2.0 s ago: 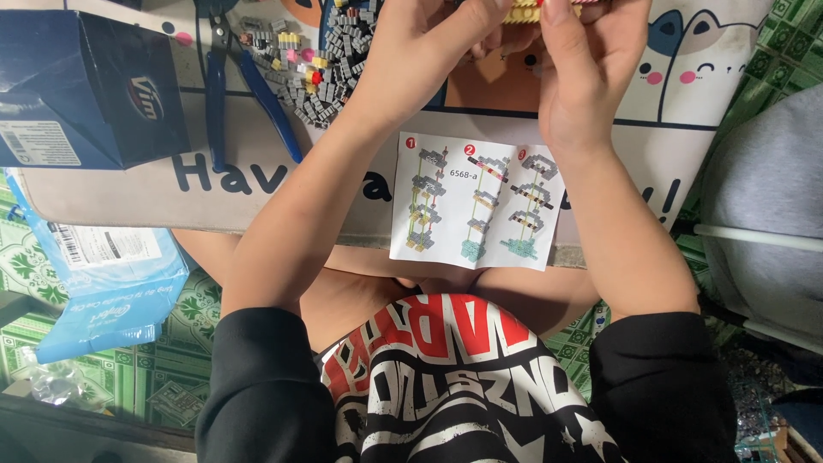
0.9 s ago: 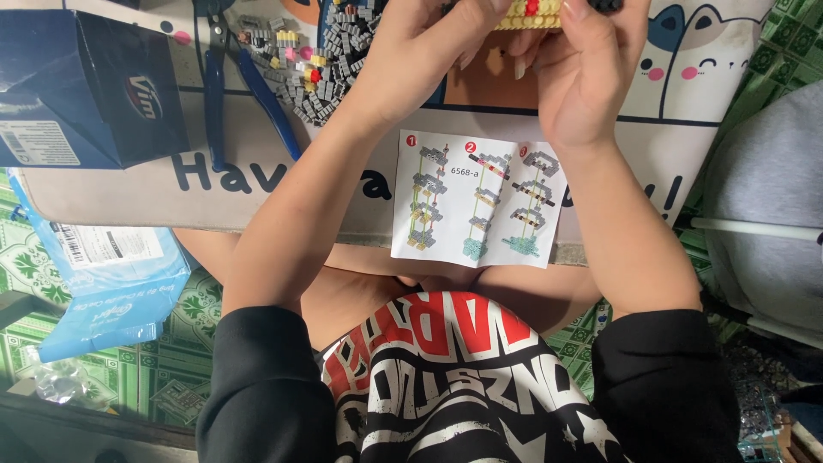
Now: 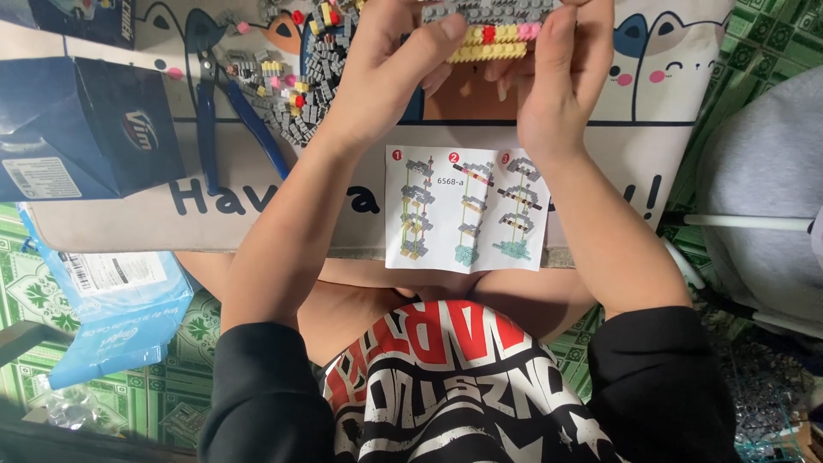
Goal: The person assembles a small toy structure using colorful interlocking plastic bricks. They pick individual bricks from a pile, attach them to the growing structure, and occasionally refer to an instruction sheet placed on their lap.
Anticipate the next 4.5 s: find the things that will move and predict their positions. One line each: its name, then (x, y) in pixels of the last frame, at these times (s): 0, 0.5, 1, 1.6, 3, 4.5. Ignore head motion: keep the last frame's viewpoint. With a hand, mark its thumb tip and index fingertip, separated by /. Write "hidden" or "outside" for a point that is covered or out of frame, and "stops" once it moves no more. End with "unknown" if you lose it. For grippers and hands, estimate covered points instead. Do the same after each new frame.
left hand: (451, 29)/(465, 9) (458, 40)/outside (457, 41)/outside (458, 37)/outside (481, 50)/(490, 35) (458, 27)/(465, 12)
right hand: (564, 27)/outside (569, 46)/outside (569, 41)/outside (534, 27)/outside (511, 50)/(499, 47) (518, 32)/(517, 23)

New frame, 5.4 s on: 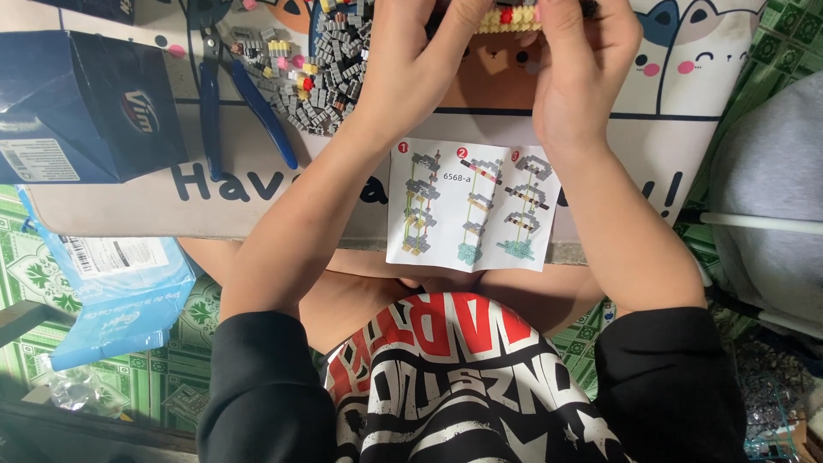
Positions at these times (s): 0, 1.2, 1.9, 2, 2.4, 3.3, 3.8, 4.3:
grey, yellow and pink brick model: (511, 10) (510, 15) (512, 1) outside (483, 0) (496, 19) (500, 1) (511, 9)
left hand: outside outside/(471, 18) outside/(479, 13) outside (510, 19)/outside (513, 37)/(504, 12) (514, 21)/outside (518, 25)/outside
right hand: (550, 2)/outside (572, 1)/(539, 15) (564, 4)/outside outside (530, 15)/outside (536, 11)/outside (528, 12)/outside (528, 13)/outside

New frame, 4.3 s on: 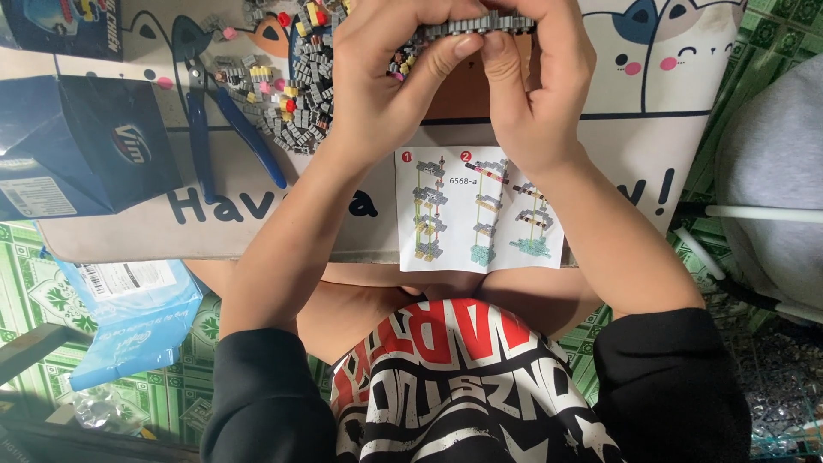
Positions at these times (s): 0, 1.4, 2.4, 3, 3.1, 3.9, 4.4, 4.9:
grey, yellow and pink brick model: (472, 28) (471, 41) (439, 95) (435, 97) (435, 97) (442, 64) (458, 23) (478, 22)
left hand: (480, 43)/(473, 15) (442, 32)/(453, 19) (407, 22)/(422, 11) (408, 17)/(424, 12) (410, 16)/(425, 11) (402, 13)/(410, 14) (437, 24)/outside (468, 38)/(468, 11)
right hand: (490, 31)/(494, 2) (514, 24)/(496, 23) (452, 87)/(457, 81) (463, 83)/(452, 83) (463, 85)/(453, 83) (484, 76)/(498, 5) (495, 37)/(491, 2) (494, 33)/(501, 10)

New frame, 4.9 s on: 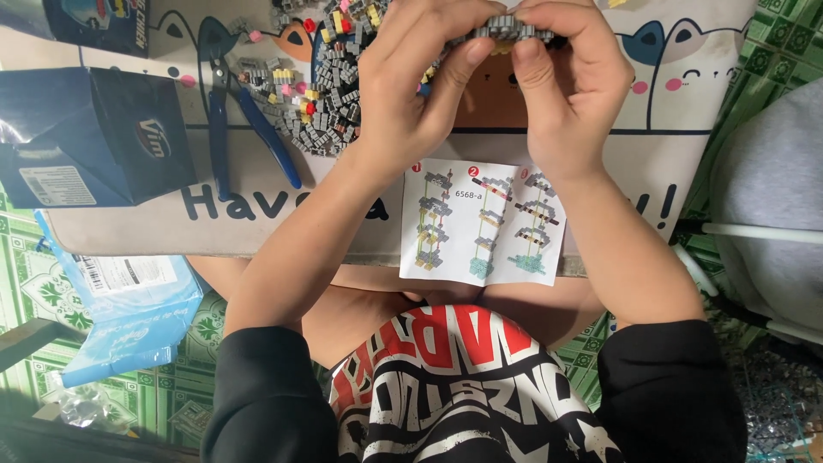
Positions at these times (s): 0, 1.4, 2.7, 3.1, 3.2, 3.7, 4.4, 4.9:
grey, yellow and pink brick model: (503, 31) (495, 30) (486, 33) (485, 33) (484, 34) (493, 36) (489, 38) (504, 44)
left hand: (494, 45)/(496, 19) (491, 45)/(482, 15) (484, 46)/(482, 23) (489, 47)/(483, 28) (497, 43)/(492, 25) (473, 27)/(477, 26) (468, 29)/(471, 21) (466, 27)/(474, 18)
right hand: (516, 42)/(524, 20) (513, 36)/(525, 18) (507, 40)/(515, 18) (515, 36)/(521, 17) (522, 29)/(526, 10) (522, 28)/(518, 18) (518, 36)/(511, 27) (548, 19)/(542, 25)

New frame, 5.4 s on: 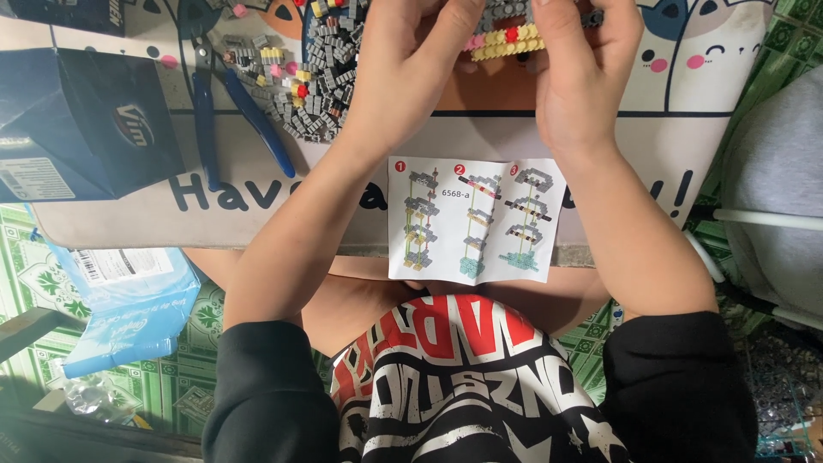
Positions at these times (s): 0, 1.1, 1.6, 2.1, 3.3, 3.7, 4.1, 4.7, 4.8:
grey, yellow and pink brick model: (509, 23) outside outside (514, 35) (515, 67) (522, 44) outside stops
left hand: (475, 2)/outside (482, 6)/outside (486, 13)/outside (483, 47)/(521, 13) (518, 100)/(532, 52) (512, 58)/(522, 13) outside outside outside
right hand: (553, 8)/outside outside (531, 7)/outside (519, 51)/(544, 36) (526, 82)/(556, 71) (517, 56)/(545, 17) (535, 14)/outside (546, 0)/outside (548, 1)/outside

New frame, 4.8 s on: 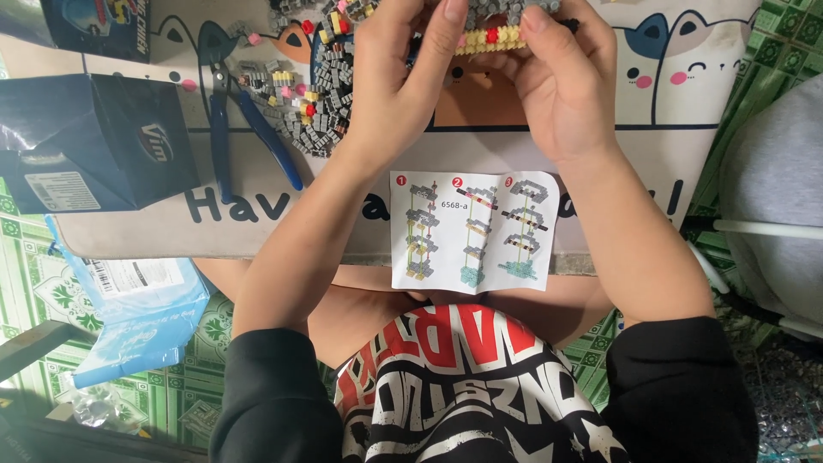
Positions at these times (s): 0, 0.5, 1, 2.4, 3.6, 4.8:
grey, yellow and pink brick model: (490, 21) (500, 16) (509, 20) (486, 24) (485, 29) (495, 14)
left hand: (456, 10)/(465, 3) (465, 21)/(471, 18) (486, 62)/(488, 2) (466, 26)/(469, 17) (474, 29)/(475, 24) (458, 33)/outside
right hand: (535, 27)/(522, 7) (546, 18)/outside (554, 20)/(552, 9) (525, 32)/(522, 16) (529, 31)/(523, 13) (522, 53)/outside

